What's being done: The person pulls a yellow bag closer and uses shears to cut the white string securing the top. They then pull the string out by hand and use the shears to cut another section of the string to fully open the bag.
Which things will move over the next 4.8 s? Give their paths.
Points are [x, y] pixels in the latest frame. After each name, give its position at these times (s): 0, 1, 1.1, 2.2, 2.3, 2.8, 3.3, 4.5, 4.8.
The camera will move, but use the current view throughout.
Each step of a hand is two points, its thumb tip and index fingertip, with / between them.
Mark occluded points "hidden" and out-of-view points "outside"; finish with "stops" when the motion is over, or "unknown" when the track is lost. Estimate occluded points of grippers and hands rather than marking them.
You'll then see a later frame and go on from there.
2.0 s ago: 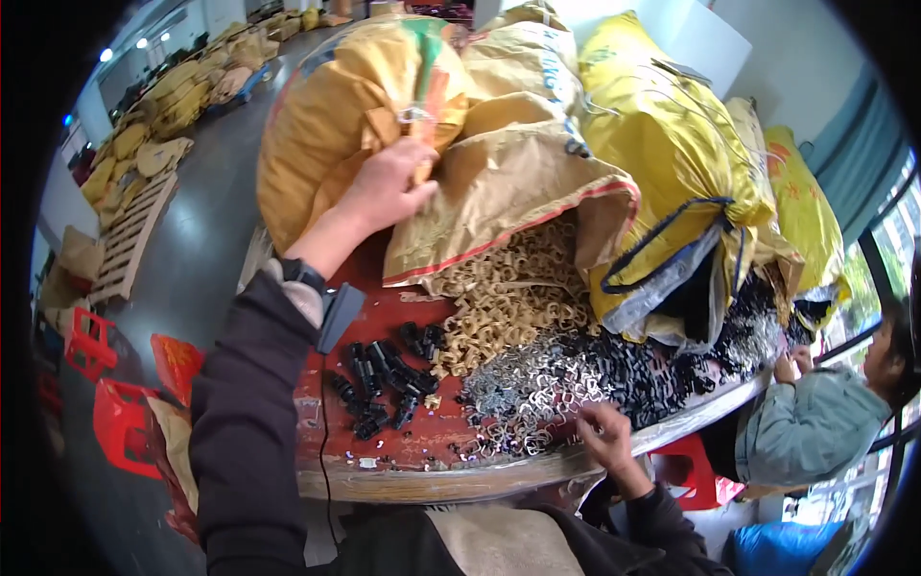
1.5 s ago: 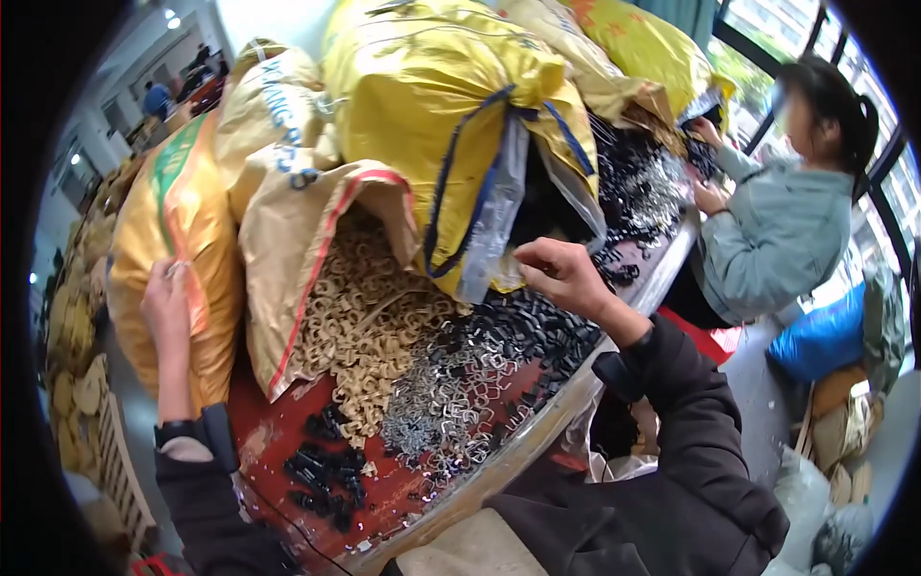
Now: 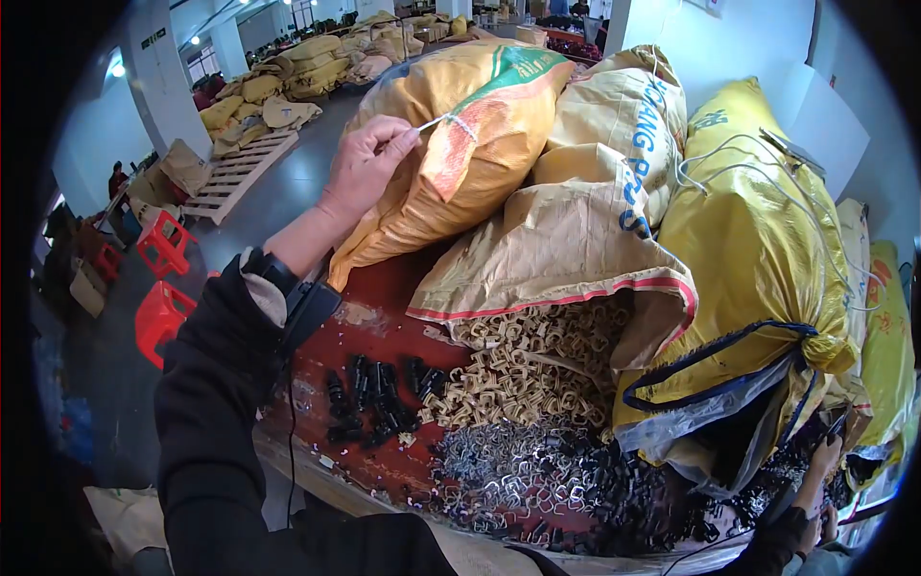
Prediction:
orange-yellow woven bag: [453, 144] [418, 162] [419, 161] [403, 174] [405, 171] [422, 164] [410, 166] stops
large black shears: [838, 428] [676, 286] [650, 279] [538, 276] [527, 278] [524, 294] [498, 297] [442, 300] [434, 304]
left hand: [414, 134]/[413, 141] [373, 255]/[353, 238] [399, 302]/[383, 272] [374, 271]/[374, 270] [372, 268]/[369, 266] [369, 254]/[371, 258] [370, 252]/[370, 252] [381, 250]/[383, 248] [376, 255]/[380, 258]
right hand: [827, 434]/[835, 431] [696, 356]/[662, 302] [670, 351]/[639, 301] [551, 338]/[544, 300] [537, 341]/[532, 304] [532, 351]/[526, 323] [501, 350]/[503, 331] [438, 343]/[455, 327] [426, 347]/[448, 330]

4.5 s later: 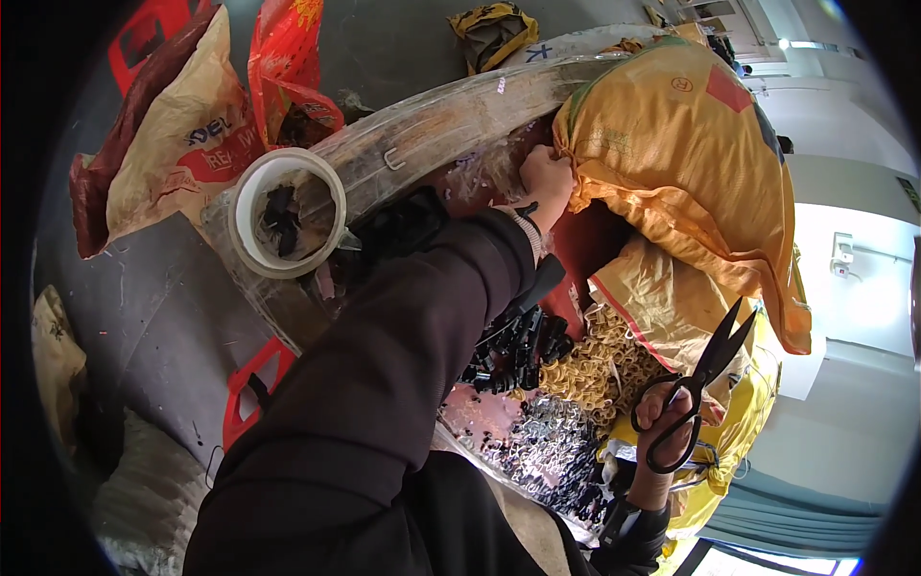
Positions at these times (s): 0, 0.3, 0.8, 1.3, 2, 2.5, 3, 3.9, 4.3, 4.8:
orange-yellow woven bag: [679, 161] [678, 158] [681, 164] [677, 158] [681, 159] [680, 161] [680, 161] [679, 162] [713, 177] [773, 233]
large black shears: [695, 383] [687, 377] [680, 347] [669, 331] [653, 292] [647, 295] [642, 296] [642, 299] [673, 340] [721, 427]
left hand: [563, 156]/[563, 153] [549, 150]/[548, 155] [553, 152]/[554, 156] [538, 144]/[538, 150] [560, 153]/[561, 151] [550, 150]/[553, 158] [569, 165]/[563, 169] [573, 160]/[541, 156] [595, 164]/[573, 112] [808, 302]/[806, 273]
right hand: [695, 425]/[672, 387] [688, 421]/[664, 381] [686, 396]/[663, 355] [676, 381]/[652, 336] [667, 337]/[642, 306] [659, 340]/[635, 310] [655, 340]/[632, 314] [660, 344]/[632, 316] [683, 398]/[650, 348] [711, 478]/[696, 418]

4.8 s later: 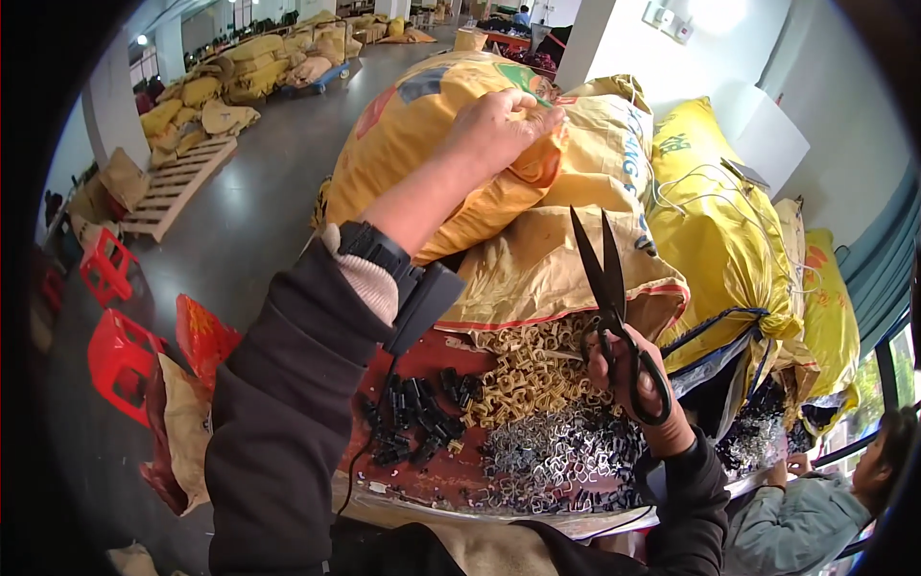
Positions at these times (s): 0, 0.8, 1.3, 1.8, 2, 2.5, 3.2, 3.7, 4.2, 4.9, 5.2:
orange-yellow woven bag: [439, 151] [480, 150] [485, 157] [493, 147] [492, 139] [466, 136] [465, 139] [461, 142] stops
large black shears: [613, 317] [609, 206] [568, 178] [559, 171] [547, 172] [529, 189] [524, 191] [527, 196] [538, 207] [556, 237] [577, 286]
short white string end: hidden [519, 110] [513, 114] [527, 123] [521, 136] [500, 168] [501, 171] [505, 177] [514, 184] [537, 214] [553, 362]
left hand: [547, 119]/[530, 106] [506, 99]/[498, 104] [503, 98]/[491, 102] [513, 120]/[503, 121] [513, 143]/[503, 146] [497, 180]/[489, 184] [497, 186]/[490, 189] [505, 191]/[497, 195] [505, 193]/[496, 198] [534, 235]/[524, 241] [540, 342]/[533, 343]
right hand: [646, 379]/[594, 335] [609, 242]/[618, 218] [569, 217]/[591, 189] [563, 208]/[583, 184] [553, 210]/[576, 180] [540, 226]/[560, 190] [532, 229]/[555, 194] [535, 232]/[557, 199] [541, 245]/[569, 219] [556, 272]/[581, 250] [579, 321]/[599, 291]

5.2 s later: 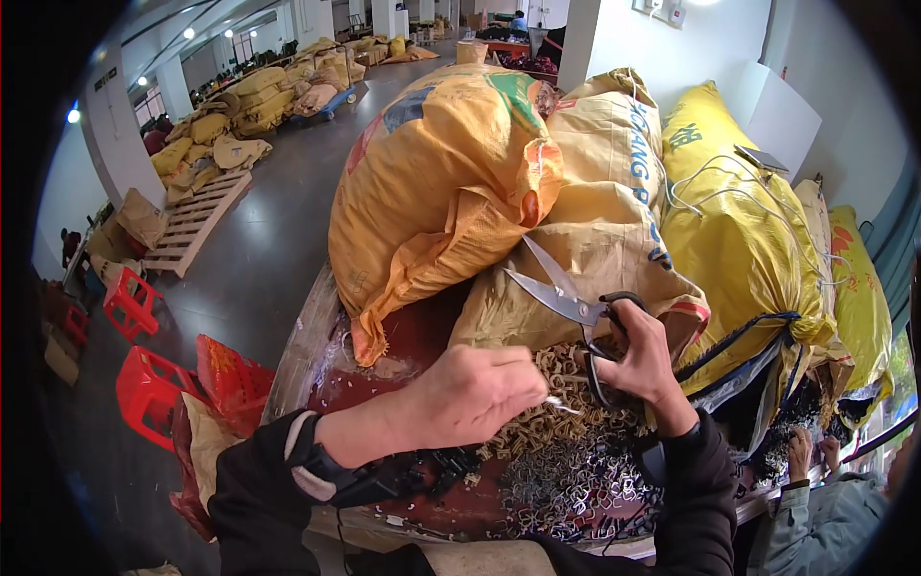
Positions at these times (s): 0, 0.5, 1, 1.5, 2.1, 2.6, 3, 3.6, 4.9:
orange-yellow woven bag: [436, 180] [436, 180] [456, 176] [450, 177] [459, 177] stops
large black shears: [587, 312] [620, 251] [598, 177] [616, 178] [608, 188] [602, 191] [598, 195] [604, 198] [588, 205]
short white string end: [558, 403] [489, 172] [526, 249] [553, 311] stops
white stitching string: hidden [548, 154] [559, 169] [568, 182] [560, 184] [565, 189] [556, 194] [542, 201] [569, 200]
left hand: [538, 388]/[532, 388] [476, 165]/[471, 177] [571, 252]/[570, 243] [564, 190]/[565, 175] [556, 175]/[548, 174] [555, 185]/[550, 183] [554, 198]/[548, 193] [539, 171]/[535, 176] [566, 200]/[555, 187]
right hand: [590, 351]/[611, 315] [632, 280]/[597, 289] [568, 203]/[577, 202] [582, 220]/[586, 203] [575, 226]/[578, 213] [572, 232]/[576, 217] [566, 238]/[574, 220] [571, 239]/[576, 222] [559, 248]/[569, 234]

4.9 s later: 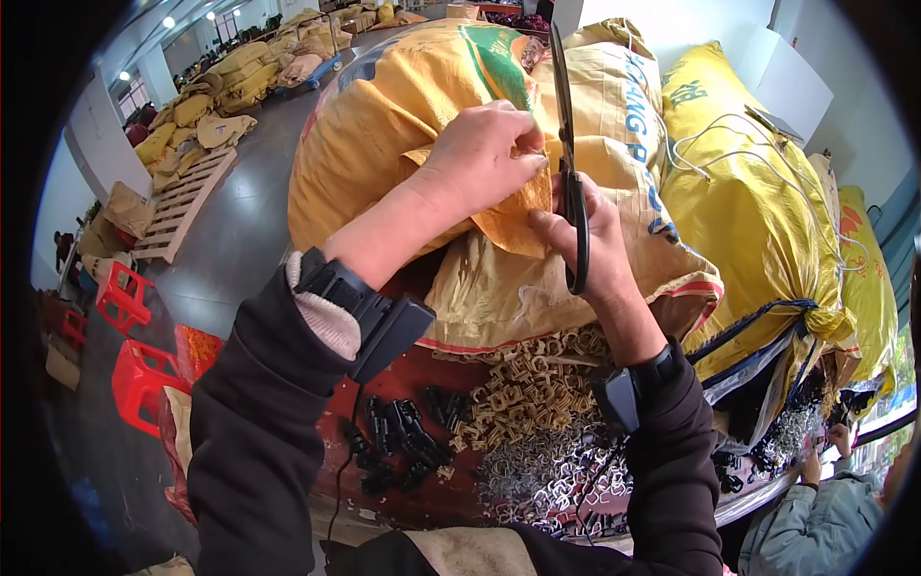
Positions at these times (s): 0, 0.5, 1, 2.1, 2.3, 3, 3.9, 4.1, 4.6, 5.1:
orange-yellow woven bag: [410, 137] [416, 138] [419, 139] [422, 138] [421, 136] [408, 155] [405, 156] [399, 159] stops
large black shears: [567, 161] [575, 160] [575, 166] [564, 169] [565, 169] [618, 249] [591, 228] [595, 254] [579, 258] [562, 229]
white stitching string: [544, 156] [517, 144] [535, 146] [494, 141] [503, 137] [494, 166] stops
left hand: [540, 155]/[526, 141] [510, 156]/[515, 176] [525, 152]/[516, 139] [491, 147]/[475, 151] [496, 139]/[483, 142] [524, 236]/[532, 192] [511, 244]/[525, 220] [509, 244]/[523, 221] [502, 246]/[521, 224] [509, 235]/[523, 219]
right hand: [531, 214]/[544, 198] [540, 209]/[546, 188] [539, 217]/[548, 194] [532, 220]/[536, 202] [532, 221]/[537, 202] [678, 297]/[593, 303] [646, 242]/[564, 284] [656, 264]/[568, 305] [640, 264]/[554, 309] [622, 245]/[535, 279]

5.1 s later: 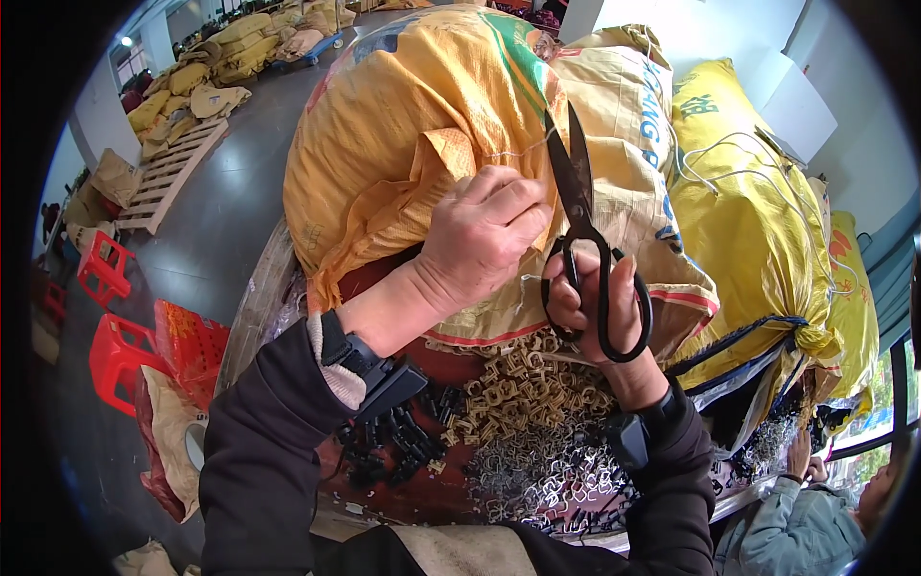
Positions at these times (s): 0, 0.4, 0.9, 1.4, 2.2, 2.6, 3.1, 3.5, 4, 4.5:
orange-yellow woven bag: [417, 141] [410, 139] [416, 140] [409, 138] [428, 107] [419, 115] [418, 120] [415, 134] [415, 130] [420, 138]
large black shears: [581, 228] [662, 159] [598, 126] [633, 130] [611, 117] [583, 99] [617, 140] [592, 129] [608, 132] [617, 144]
white stitching string: [521, 151] [521, 151] [519, 163] [523, 164] [523, 164] [540, 117] [505, 132] [520, 163] [557, 154] [546, 158]
left hand: [527, 229]/[543, 213] [510, 233]/[529, 222] [509, 240]/[526, 226] [494, 232]/[496, 201] [465, 108]/[494, 109] [491, 137]/[521, 130] [447, 130]/[478, 125] [519, 221]/[526, 189] [534, 161]/[533, 154] [523, 153]/[519, 151]
right hand: [640, 250]/[547, 274] [681, 170]/[620, 186] [555, 158]/[562, 154] [589, 171]/[588, 162] [557, 144]/[564, 132] [537, 131]/[547, 120] [567, 175]/[568, 162] [550, 161]/[560, 147] [561, 169]/[569, 154] [571, 174]/[578, 161]

